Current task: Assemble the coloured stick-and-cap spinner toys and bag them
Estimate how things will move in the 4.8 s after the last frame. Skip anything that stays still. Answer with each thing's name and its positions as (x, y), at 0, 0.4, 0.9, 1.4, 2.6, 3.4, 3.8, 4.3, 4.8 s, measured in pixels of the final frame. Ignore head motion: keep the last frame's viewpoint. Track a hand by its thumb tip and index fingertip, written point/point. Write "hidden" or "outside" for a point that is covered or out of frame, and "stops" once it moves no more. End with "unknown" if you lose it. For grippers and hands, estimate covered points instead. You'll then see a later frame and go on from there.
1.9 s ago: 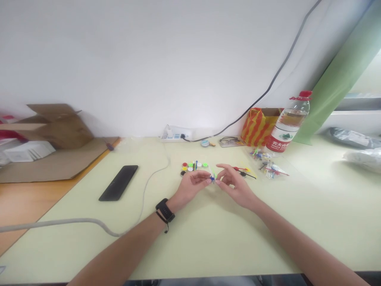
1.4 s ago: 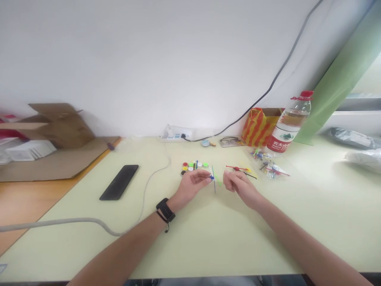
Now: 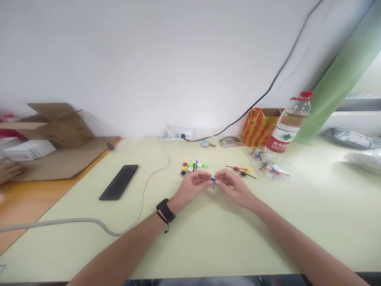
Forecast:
blue stick-and-cap spinner: (214, 180) (220, 172) (229, 172) (226, 170) stops
white round cap: (199, 164) (199, 164) (199, 164) (199, 164) (199, 164) (199, 164) (199, 164) (199, 164) (206, 177)
left hand: (214, 183)/(213, 177) (214, 182)/(214, 177) (215, 194)/(220, 190) (212, 190)/(216, 186) (199, 175)/(202, 176) (195, 172)/(202, 170) (193, 172)/(200, 171) (194, 173)/(201, 172) (198, 178)/(202, 180)
right hand: (217, 182)/(215, 181) (223, 178)/(225, 182) (234, 173)/(236, 175) (223, 184)/(219, 187) (222, 184)/(218, 181) (221, 186)/(218, 185) (221, 187)/(218, 187) (221, 188)/(218, 188) (221, 187)/(215, 179)

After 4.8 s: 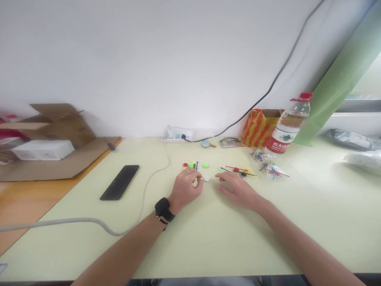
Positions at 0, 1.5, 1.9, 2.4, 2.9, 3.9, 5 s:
left hand: (198, 178)/(203, 180) (206, 182)/(212, 184) (205, 185)/(209, 188) (198, 175)/(206, 169) (199, 175)/(205, 170) (200, 175)/(206, 172) (205, 179)/(208, 180)
right hand: (221, 188)/(215, 179) (223, 183)/(220, 188) (222, 184)/(219, 189) (224, 174)/(229, 191) (227, 168)/(238, 188) (231, 172)/(230, 174) (223, 179)/(222, 179)

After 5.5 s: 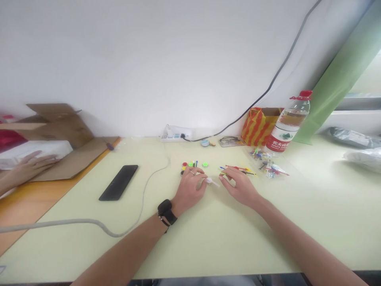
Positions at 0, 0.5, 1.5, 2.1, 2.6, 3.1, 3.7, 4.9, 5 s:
white plastic stick: (213, 182) (212, 182) (210, 183) (219, 177) (227, 170) stops
green round cap: (205, 164) (205, 164) (205, 164) (205, 164) (205, 164) (205, 164) (205, 164) (210, 182) (208, 181)
green plastic stick: (223, 176) (223, 176) (223, 176) (223, 176) (215, 180) hidden hidden (221, 179) (217, 175)
left hand: (206, 180)/(210, 180) (205, 178)/(208, 178) (205, 180)/(209, 176) (209, 186)/(215, 181) (209, 181)/(213, 181) (202, 175)/(204, 169) (202, 178)/(205, 177) (210, 186)/(209, 185) (210, 185)/(209, 182)
right hand: (222, 178)/(221, 180) (221, 181)/(219, 183) (220, 183)/(214, 181) (231, 179)/(227, 179) (221, 185)/(211, 179) (226, 177)/(219, 177) (223, 178)/(219, 173) (230, 171)/(236, 183) (227, 171)/(231, 180)

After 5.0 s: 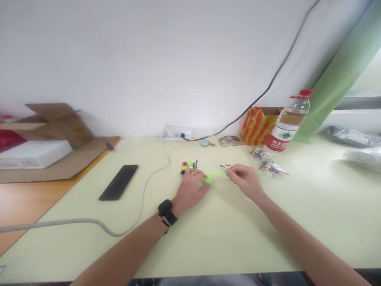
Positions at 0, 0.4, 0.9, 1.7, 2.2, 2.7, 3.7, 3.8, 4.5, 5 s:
green plastic stick: (217, 175) (209, 174) (208, 180) (211, 180) (213, 181) (217, 186) (216, 185) (216, 185) (215, 183) (214, 179)
left hand: (210, 184)/(209, 182) (214, 184)/(211, 176) (216, 184)/(215, 176) (214, 183)/(216, 179) (214, 186)/(215, 182) (215, 183)/(213, 178) (214, 182)/(212, 176) (213, 181)/(211, 175) (214, 182)/(212, 177) (212, 180)/(210, 174)
right hand: (227, 171)/(230, 179) (222, 177)/(221, 174) (221, 178)/(219, 180) (220, 178)/(218, 177) (219, 178)/(219, 177) (224, 175)/(220, 174) (220, 181)/(215, 170) (222, 181)/(219, 162) (220, 179)/(221, 177) (220, 180)/(220, 159)

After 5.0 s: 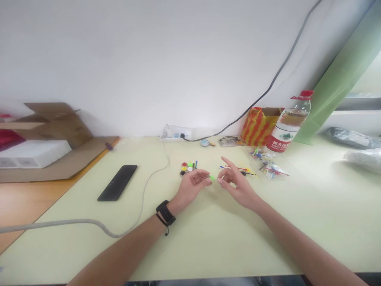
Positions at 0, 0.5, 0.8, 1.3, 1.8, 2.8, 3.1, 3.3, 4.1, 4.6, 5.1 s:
right hand: (220, 181)/(220, 160) (224, 172)/(232, 190) (220, 179)/(217, 173) (224, 174)/(219, 169) (218, 181)/(216, 172) (220, 179)/(222, 181) (218, 183)/(215, 175) (221, 184)/(217, 165) (218, 183)/(215, 175) (227, 170)/(235, 193) (217, 182)/(216, 180)

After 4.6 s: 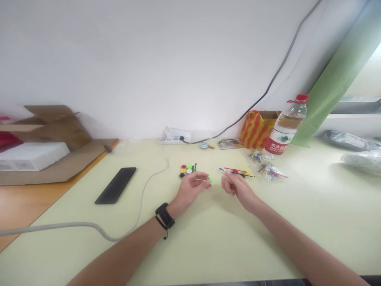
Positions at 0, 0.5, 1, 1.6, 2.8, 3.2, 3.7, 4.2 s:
green plastic stick: (212, 181) (214, 183) (214, 184) (214, 189) (213, 184) (213, 184) (214, 184) (213, 187)
right hand: (226, 172)/(234, 195) (216, 184)/(215, 181) (220, 187)/(216, 168) (221, 186)/(219, 165) (217, 187)/(214, 181) (220, 183)/(216, 183) (217, 186)/(213, 178) (221, 183)/(216, 172)

